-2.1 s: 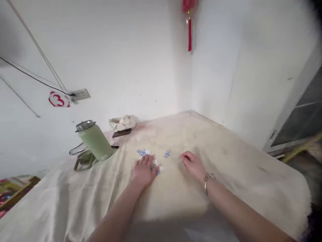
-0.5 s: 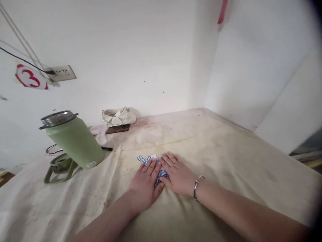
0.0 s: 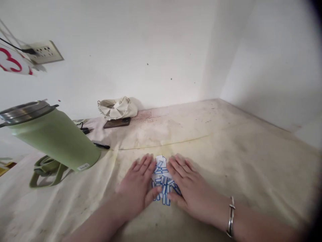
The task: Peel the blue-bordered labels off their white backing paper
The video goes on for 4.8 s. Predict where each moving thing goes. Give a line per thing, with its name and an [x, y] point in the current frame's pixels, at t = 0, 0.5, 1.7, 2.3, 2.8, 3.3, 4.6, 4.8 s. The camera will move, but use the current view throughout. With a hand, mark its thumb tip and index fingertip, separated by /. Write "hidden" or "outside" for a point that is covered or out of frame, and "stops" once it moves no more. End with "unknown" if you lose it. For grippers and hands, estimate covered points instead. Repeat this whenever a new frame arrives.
small stack of blue-bordered labels: hidden hidden [181, 181] [180, 169] [171, 183] [163, 175] [171, 198] [172, 198]
blue-bordered label piece: hidden hidden hidden hidden hidden [182, 182] [178, 198] [178, 198]
left hand: [160, 188]/[158, 162] [166, 193]/[160, 166] [163, 189]/[167, 183] [161, 187]/[164, 178] [165, 192]/[167, 196] [157, 177]/[157, 172] [171, 199]/[180, 196] [172, 199]/[179, 198]
right hand: [169, 193]/[167, 165] [177, 182]/[174, 160] [181, 186]/[183, 182] [184, 175]/[182, 179] [178, 185]/[181, 189] [182, 187]/[182, 183] [186, 203]/[192, 214] [186, 203]/[193, 214]

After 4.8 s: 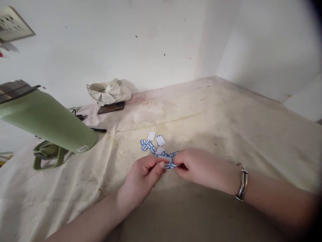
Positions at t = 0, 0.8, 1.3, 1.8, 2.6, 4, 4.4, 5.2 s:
small stack of blue-bordered labels: [166, 165] [164, 159] [163, 158] [162, 158] [162, 158] [159, 151] [159, 151] [163, 159]
blue-bordered label piece: [172, 165] [173, 157] [170, 154] [169, 155] [168, 156] hidden hidden hidden
blue-bordered label piece: hidden hidden hidden hidden hidden [176, 156] [174, 146] [172, 158]
left hand: [165, 165]/[172, 164] [163, 162]/[165, 162] [162, 161]/[161, 164] [162, 159]/[158, 164] [162, 160]/[162, 161] [156, 152]/[153, 153] [156, 152]/[154, 153] [165, 161]/[165, 162]
right hand: [178, 168]/[184, 176] [170, 163]/[170, 164] [169, 158]/[168, 160] [170, 159]/[167, 162] [169, 159]/[170, 164] [177, 158]/[180, 158] [176, 148]/[179, 156] [169, 163]/[177, 164]

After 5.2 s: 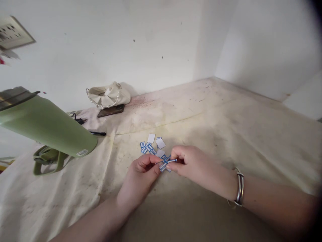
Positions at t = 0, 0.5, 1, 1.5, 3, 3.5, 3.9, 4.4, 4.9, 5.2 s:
small stack of blue-bordered labels: [163, 162] [165, 163] [167, 164] [169, 164] [158, 152] [161, 156] [159, 159] [163, 163] [166, 167] [166, 166]
blue-bordered label piece: hidden hidden hidden hidden [181, 158] [181, 154] [163, 166] [167, 165] stops
left hand: [165, 164]/[165, 165] [167, 165]/[166, 167] [167, 168]/[166, 167] [167, 166]/[167, 169] [154, 155]/[153, 157] [158, 159]/[157, 160] [160, 162]/[160, 163] [165, 167]/[166, 167] [168, 170]/[168, 170] [167, 169]/[168, 171]
right hand: [169, 165]/[177, 167] [167, 165]/[170, 166] [167, 169]/[173, 170] [168, 169]/[172, 170] [187, 159]/[187, 159] [184, 157]/[180, 157] [172, 169]/[168, 171] [172, 163]/[173, 166] [174, 165]/[170, 169] [176, 166]/[175, 172]

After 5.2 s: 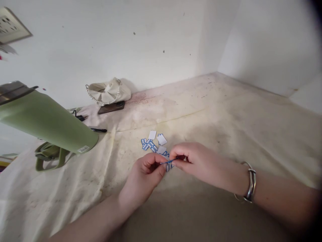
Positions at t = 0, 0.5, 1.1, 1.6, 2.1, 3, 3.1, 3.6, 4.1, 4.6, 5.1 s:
small stack of blue-bordered labels: [167, 162] [165, 162] [155, 149] [156, 148] [156, 149] [157, 150] [158, 151] [159, 153] [157, 153] [157, 156] [159, 156]
blue-bordered label piece: hidden hidden [165, 160] [165, 161] [167, 154] [172, 143] [171, 139] [170, 138] [156, 161] [158, 154] [161, 153]
left hand: [168, 165]/[169, 167] [169, 165]/[168, 165] [153, 150]/[152, 151] [152, 149]/[152, 151] [154, 148]/[154, 153] [153, 151]/[153, 153] [154, 151]/[154, 154] [157, 152]/[155, 155] [159, 152]/[156, 156] [161, 154]/[158, 158] [160, 154]/[161, 158]
right hand: [177, 163]/[177, 168] [174, 163]/[173, 168] [176, 147]/[174, 148] [167, 171]/[163, 160] [167, 158]/[166, 162] [174, 138]/[172, 140] [173, 139]/[170, 137] [175, 139]/[177, 142] [173, 160]/[172, 164] [169, 153]/[169, 155] [172, 154]/[174, 155]

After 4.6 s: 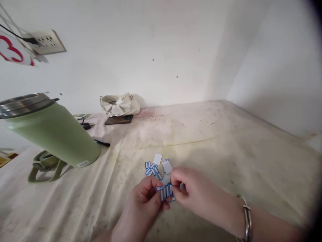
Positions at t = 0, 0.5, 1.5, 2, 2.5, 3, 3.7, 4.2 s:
small stack of blue-bordered labels: [164, 191] [167, 192] [165, 184] [162, 180] [162, 181] [164, 184] [167, 197] [169, 195]
left hand: [169, 190]/[165, 194] [169, 190]/[169, 194] [163, 184]/[161, 186] [159, 181]/[158, 183] [160, 180]/[159, 183] [162, 183]/[160, 185] [173, 196]/[171, 200] [172, 198]/[171, 201]
right hand: [177, 188]/[178, 191] [181, 190]/[184, 194] [175, 184]/[168, 175] [185, 197]/[183, 194] [181, 184]/[183, 196] [185, 199]/[187, 204] [177, 198]/[174, 192] [178, 199]/[177, 200]

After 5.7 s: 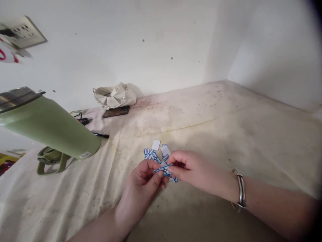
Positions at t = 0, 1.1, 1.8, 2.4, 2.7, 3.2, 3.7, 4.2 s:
small stack of blue-bordered labels: [161, 169] [158, 161] [162, 172] [164, 174] [163, 174] [168, 171] [167, 171] [160, 163]
blue-bordered label piece: hidden [171, 167] [170, 171] [169, 175] [170, 174] [170, 171] [169, 171] hidden
left hand: [165, 171]/[162, 173] [155, 162]/[154, 165] [165, 174]/[164, 178] [167, 176]/[166, 179] [167, 175]/[166, 177] [165, 172]/[163, 169] [164, 172]/[163, 170] [156, 164]/[155, 162]
right hand: [169, 169]/[172, 173] [178, 171]/[180, 172] [175, 173]/[181, 174] [175, 174]/[177, 178] [174, 177]/[174, 178] [171, 177]/[168, 172] [171, 178]/[167, 170] [189, 180]/[186, 177]

